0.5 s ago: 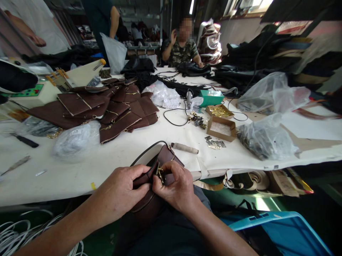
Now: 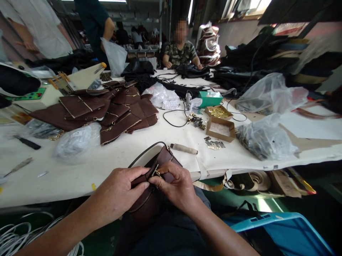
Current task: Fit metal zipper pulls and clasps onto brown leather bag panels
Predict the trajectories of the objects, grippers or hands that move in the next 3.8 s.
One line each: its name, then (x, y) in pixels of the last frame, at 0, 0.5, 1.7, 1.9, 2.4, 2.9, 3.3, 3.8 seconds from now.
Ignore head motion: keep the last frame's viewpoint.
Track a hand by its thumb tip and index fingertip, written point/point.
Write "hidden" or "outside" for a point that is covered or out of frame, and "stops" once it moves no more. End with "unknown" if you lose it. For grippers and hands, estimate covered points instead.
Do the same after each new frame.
brown leather bag panel with black piping: (150, 191) (146, 171) (139, 195) (141, 195) (128, 152) (138, 165) (154, 175) (147, 171)
gold metal clasp: (157, 172) (148, 170) hidden hidden hidden hidden hidden hidden
left hand: (149, 181)/(155, 176) (139, 170)/(147, 165) (133, 177)/(138, 165) (135, 178)/(139, 166) (123, 168)/(132, 157) (149, 202)/(159, 180) (162, 217)/(169, 191) (165, 196)/(168, 184)
right hand: (149, 179)/(157, 178) (156, 173)/(156, 169) (137, 171)/(143, 182) (139, 172)/(145, 184) (131, 175)/(137, 167) (146, 180)/(149, 173) (174, 189)/(174, 184) (172, 183)/(175, 183)

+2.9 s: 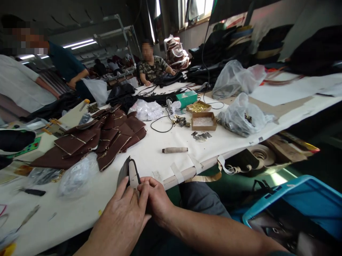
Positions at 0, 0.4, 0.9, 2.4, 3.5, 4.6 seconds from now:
brown leather bag panel with black piping: (128, 178) (148, 182) (144, 181) (140, 183) stops
gray tape-wrapped hand tool: (175, 150) (175, 150) (175, 150) (175, 150) (175, 150) (164, 157)
left hand: (146, 207)/(150, 185) (164, 219)/(165, 193) (165, 200)/(166, 187) (165, 202)/(163, 186) (164, 202)/(164, 186) (167, 204)/(164, 186)
right hand: (138, 188)/(141, 182) (169, 189)/(170, 186) (169, 185)/(172, 185) (165, 188)/(164, 182) (165, 184)/(164, 183) (165, 144)/(162, 145)

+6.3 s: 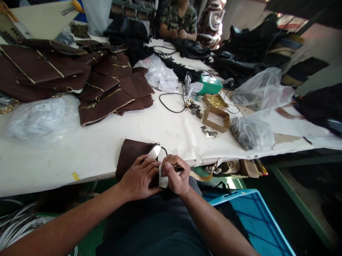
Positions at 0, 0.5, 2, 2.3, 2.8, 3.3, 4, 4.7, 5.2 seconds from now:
brown leather bag panel with black piping: (136, 158) (141, 160) (174, 178) (174, 178) (173, 181) (174, 182) (177, 183) (180, 185) (184, 183)
gray tape-wrapped hand tool: (175, 169) (177, 197) (172, 165) (171, 160) (165, 157) (170, 164) (168, 166) (173, 134) (175, 139)
small metal backing plate: (166, 172) (167, 173) (158, 169) (158, 168) (158, 170) (157, 172) (159, 172) (161, 172) (171, 167)
left hand: (161, 185)/(162, 169) (166, 190)/(162, 181) (162, 172)/(163, 179) (163, 171)/(165, 176) (163, 170)/(165, 177) (169, 173)/(167, 174) unknown
right hand: (169, 161)/(172, 171) (167, 183)/(167, 182) (172, 154)/(170, 162) (171, 150)/(169, 158) (164, 141)/(166, 151) (170, 160)/(167, 168) (163, 159)/(170, 172) (167, 135)/(171, 141) (195, 167)/(193, 158)

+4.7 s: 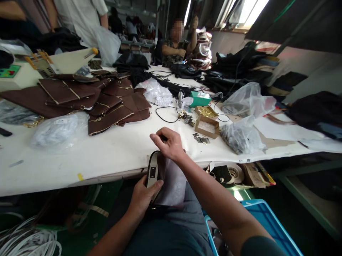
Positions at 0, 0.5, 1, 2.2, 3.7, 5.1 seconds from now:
brown leather bag panel with black piping: (170, 183) (175, 179) hidden (184, 192) (170, 193) (179, 197)
gray tape-wrapped hand tool: (164, 139) (165, 144) (167, 148) stops
small metal backing plate: (153, 172) (160, 166) hidden (176, 176) hidden hidden
left hand: (162, 179)/(158, 176) (164, 174)/(161, 168) unknown
right hand: (153, 136)/(158, 141) (178, 163)/(177, 156) (220, 171)/(219, 170) (216, 169)/(217, 173) (175, 172)/(175, 173) unknown

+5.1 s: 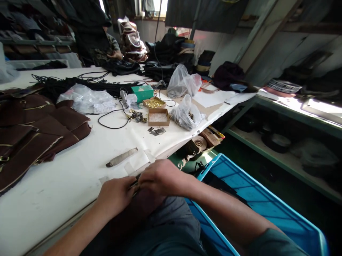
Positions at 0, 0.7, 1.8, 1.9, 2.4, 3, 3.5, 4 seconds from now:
brown leather bag panel with black piping: (140, 206) (146, 206) (149, 205) (148, 207) (165, 204) (251, 221) hidden hidden
gray tape-wrapped hand tool: (122, 157) (122, 157) (122, 157) (122, 157) (122, 157) (122, 157) (122, 157) (129, 142)
brown leather bag panel with gold zipper: (24, 160) (24, 160) (24, 160) (24, 160) (24, 160) (24, 160) (24, 160) (17, 152)
left hand: (135, 186)/(134, 187) (135, 190)/(136, 196) (138, 198)/(145, 186) (138, 198)/(144, 185) unknown

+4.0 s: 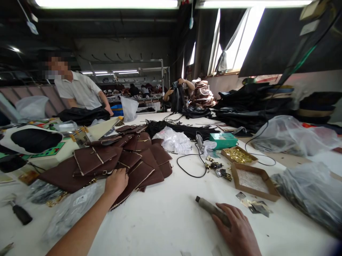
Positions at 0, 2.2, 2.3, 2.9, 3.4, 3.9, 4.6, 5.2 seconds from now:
brown leather bag panel with gold zipper: (131, 182) (182, 249) (182, 250) (172, 227) stops
gold metal clasp: hidden (217, 171) (217, 172) outside outside outside outside outside
left hand: (125, 174)/(126, 171) outside/(170, 251) outside/(170, 251) outside outside outside outside outside
right hand: (214, 215)/(216, 206) (218, 176)/(217, 173) (218, 177)/(216, 174) outside outside outside outside outside

